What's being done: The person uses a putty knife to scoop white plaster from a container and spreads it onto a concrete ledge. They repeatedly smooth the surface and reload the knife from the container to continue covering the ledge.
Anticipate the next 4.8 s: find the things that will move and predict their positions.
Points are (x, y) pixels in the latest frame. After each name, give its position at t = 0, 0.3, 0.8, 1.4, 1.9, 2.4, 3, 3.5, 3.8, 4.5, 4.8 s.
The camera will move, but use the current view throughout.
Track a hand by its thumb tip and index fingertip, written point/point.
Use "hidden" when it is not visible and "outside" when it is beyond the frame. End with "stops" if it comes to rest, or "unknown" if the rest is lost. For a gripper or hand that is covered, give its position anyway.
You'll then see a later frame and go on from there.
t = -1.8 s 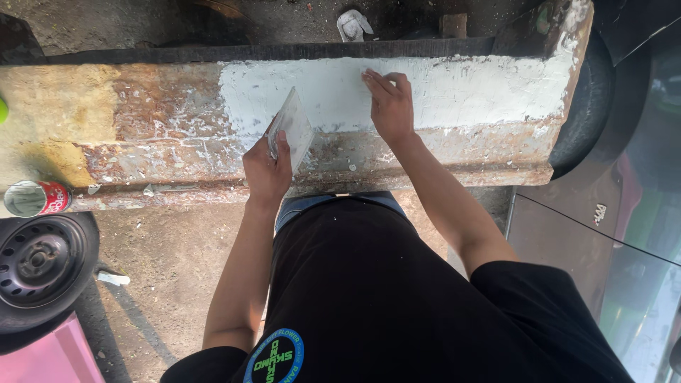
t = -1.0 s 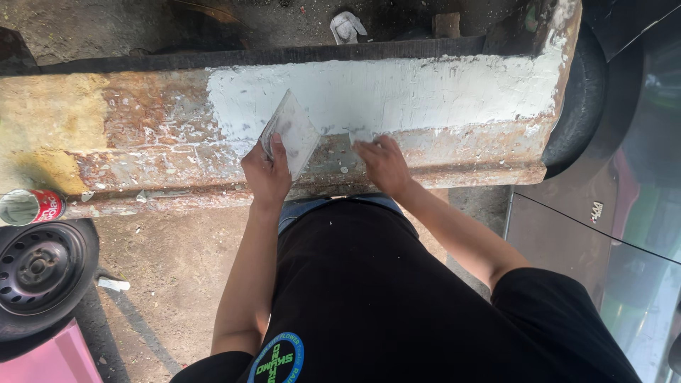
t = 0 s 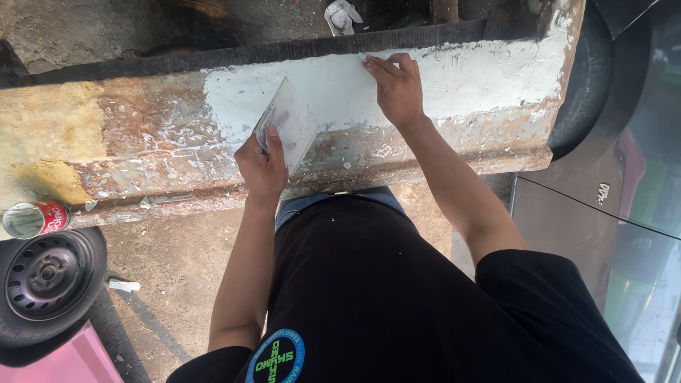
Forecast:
clear plastic mixing plate: (287, 124) (290, 128) (301, 125) (293, 124) (298, 119) (282, 130) (265, 126) (258, 132) (248, 127) (267, 121) (300, 122)
small flat putty spreader: (369, 59) (369, 145) (373, 122) (354, 125) (378, 57) (373, 87) (358, 132) (345, 150) (337, 78) (400, 54) (371, 154)
left hand: (272, 127)/(273, 124) (273, 129)/(279, 129) (286, 129)/(290, 122) (275, 127)/(282, 135) (280, 123)/(288, 127) (262, 137)/(268, 125) (245, 136)/(254, 122) (236, 138)/(246, 129) (226, 135)/(235, 122) (245, 123)/(256, 122) (278, 127)/(284, 116)
right hand: (379, 73)/(365, 64) (378, 150)/(360, 147) (389, 130)/(363, 125) (367, 133)/(344, 128) (383, 69)/(370, 62) (380, 107)/(365, 94) (359, 145)/(344, 139) (352, 172)/(335, 161) (342, 99)/(325, 88) (401, 78)/(385, 67) (378, 168)/(365, 161)

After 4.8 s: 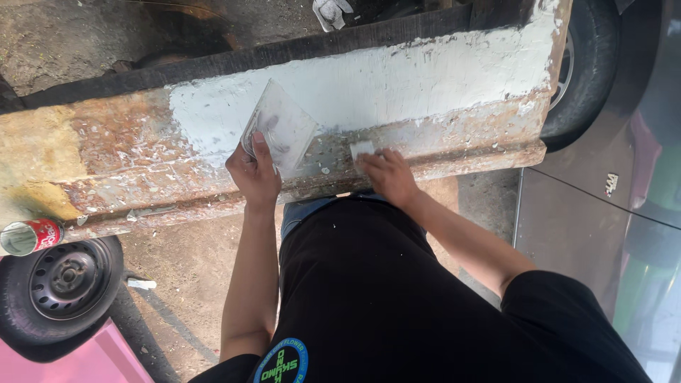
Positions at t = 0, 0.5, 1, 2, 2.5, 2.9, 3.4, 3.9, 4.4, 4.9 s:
clear plastic mixing plate: (280, 127) (299, 134) (340, 129) (344, 125) (360, 137) (323, 150) (318, 148) (310, 147) (307, 149) (309, 142)
small flat putty spreader: (363, 152) (361, 102) (401, 92) (410, 99) (383, 108) (419, 74) (397, 132) (390, 127) (385, 65) (396, 91)
left hand: (257, 134)/(265, 122) (278, 145)/(284, 134) (310, 122)/(320, 121) (317, 129)/(323, 120) (356, 162)/(359, 135) (320, 162)/(316, 144) (313, 158)/(311, 139) (297, 151)/(297, 135) (295, 148)/(296, 139) (293, 139)/(297, 133)
right hand: (371, 165)/(357, 159) (370, 120)/(351, 112) (409, 99)/(404, 88) (421, 107)/(414, 94) (395, 114)/(386, 107) (425, 82)/(418, 75) (408, 147)/(392, 135) (396, 138)/(382, 127) (396, 84)/(380, 66) (405, 111)/(394, 87)

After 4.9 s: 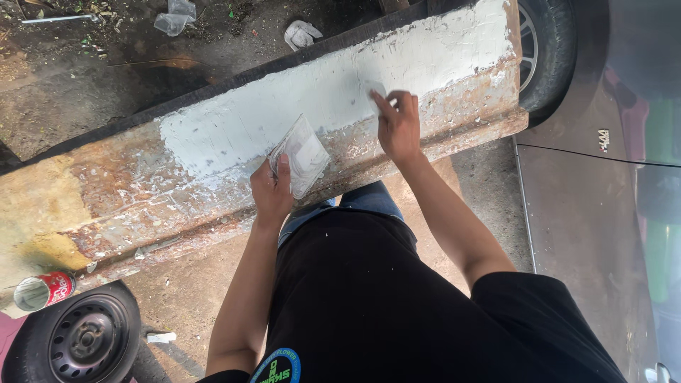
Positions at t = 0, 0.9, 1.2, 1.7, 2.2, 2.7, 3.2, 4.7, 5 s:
clear plastic mixing plate: (301, 156) (339, 140) (345, 130) (369, 130) (364, 141) (342, 144) (322, 160) (151, 238) (145, 234)
small flat putty spreader: (375, 94) (387, 57) (410, 118) (394, 111) (404, 88) (393, 82) (368, 103) (169, 197) (170, 197)
left hand: (284, 156)/(288, 151) (309, 148)/(314, 149) (310, 146)/(315, 136) (352, 144)/(343, 131) (356, 155)/(346, 136) (329, 160)/(316, 149) (295, 175)/(296, 159) (171, 235)/(174, 230) (170, 231)/(170, 228)
right hand: (387, 111)/(371, 90) (379, 82)/(364, 67) (407, 135)/(399, 123) (387, 118)/(380, 116) (386, 94)/(380, 90) (390, 95)/(378, 90) (378, 96)/(373, 99) (209, 177)/(207, 173) (219, 186)/(219, 175)

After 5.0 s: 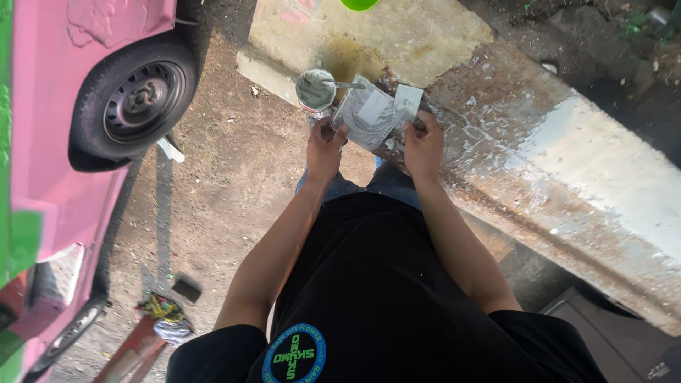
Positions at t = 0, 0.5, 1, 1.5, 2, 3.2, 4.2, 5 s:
red can of plaster: (316, 91) (326, 99) (323, 106) (328, 107) (319, 89) (327, 63) (322, 61) (323, 83)
green-handled putty knife: (336, 84) (354, 95) (336, 111) (338, 121) (349, 99) (362, 71) (357, 72) (346, 94)
green plastic mug: (360, 3) (360, 3) (360, 3) (360, 3) (360, 3) (354, 14) outside outside
left hand: (351, 118)/(340, 110) (352, 127)/(337, 82) (348, 132)/(340, 93) (348, 132)/(343, 90) (341, 112)/(339, 65) (359, 96)/(357, 35) (353, 91)/(350, 36) (353, 107)/(346, 68)
right hand: (405, 122)/(412, 113) (363, 132)/(376, 124) (362, 132)/(361, 123) (352, 134)/(351, 126) (388, 71)/(416, 31) (376, 33)/outside (374, 11)/outside (362, 108)/(363, 99)

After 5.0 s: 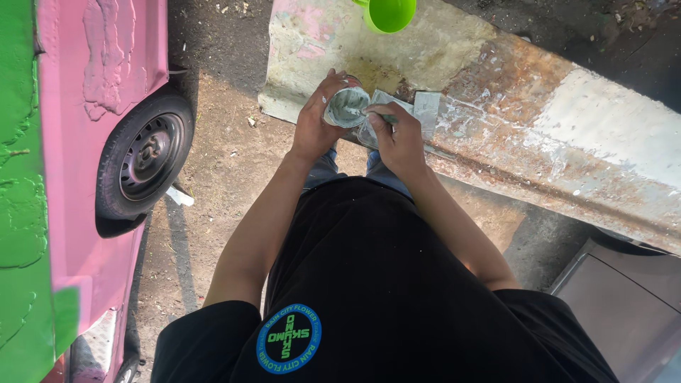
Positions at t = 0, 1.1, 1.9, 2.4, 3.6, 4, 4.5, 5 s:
red can of plaster: (347, 106) (349, 104) (348, 106) (352, 109) (355, 115) (358, 111) (361, 120) (364, 116)
green-handled putty knife: (375, 113) (356, 123) (361, 135) (385, 115) (380, 107) (384, 98) (386, 109) (406, 134)
left hand: (361, 118)/(351, 85) (353, 123)/(349, 82) (356, 125)/(347, 84) (357, 131)/(352, 88) (363, 136)/(351, 91) (370, 132)/(356, 86) (358, 150)/(365, 97) (360, 145)/(372, 92)
right hand: (372, 118)/(371, 110) (354, 131)/(350, 123) (365, 135)/(360, 128) (381, 117)/(380, 111) (380, 113)/(379, 105) (382, 103)/(383, 96) (392, 115)/(381, 107) (407, 138)/(403, 132)

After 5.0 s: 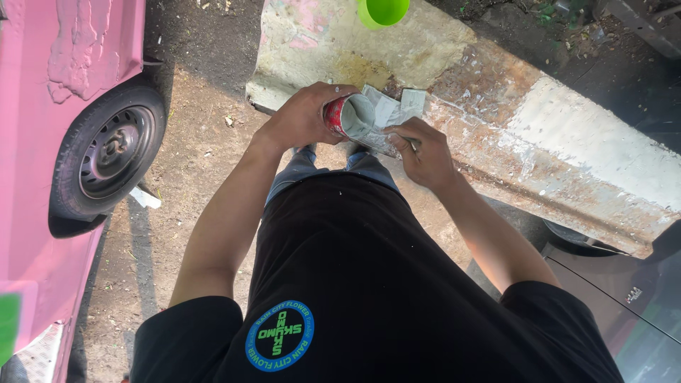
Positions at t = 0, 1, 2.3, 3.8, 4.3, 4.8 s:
red can of plaster: (349, 115) (357, 131) (349, 122) (338, 117) (337, 115) (334, 105)
green-handled putty knife: (389, 134) (394, 124) (384, 158) (377, 122) (376, 141) (368, 145)
left hand: (345, 143)/(357, 92) (337, 156)/(366, 117) (353, 130)/(352, 92) (329, 142)/(352, 91) (330, 131)/(348, 90) (327, 96)/(336, 80)
right hand: (391, 138)/(386, 132) (399, 128)/(392, 123) (387, 153)/(378, 154) (373, 119)/(376, 120) (372, 141)/(371, 132) (360, 134)/(348, 134)

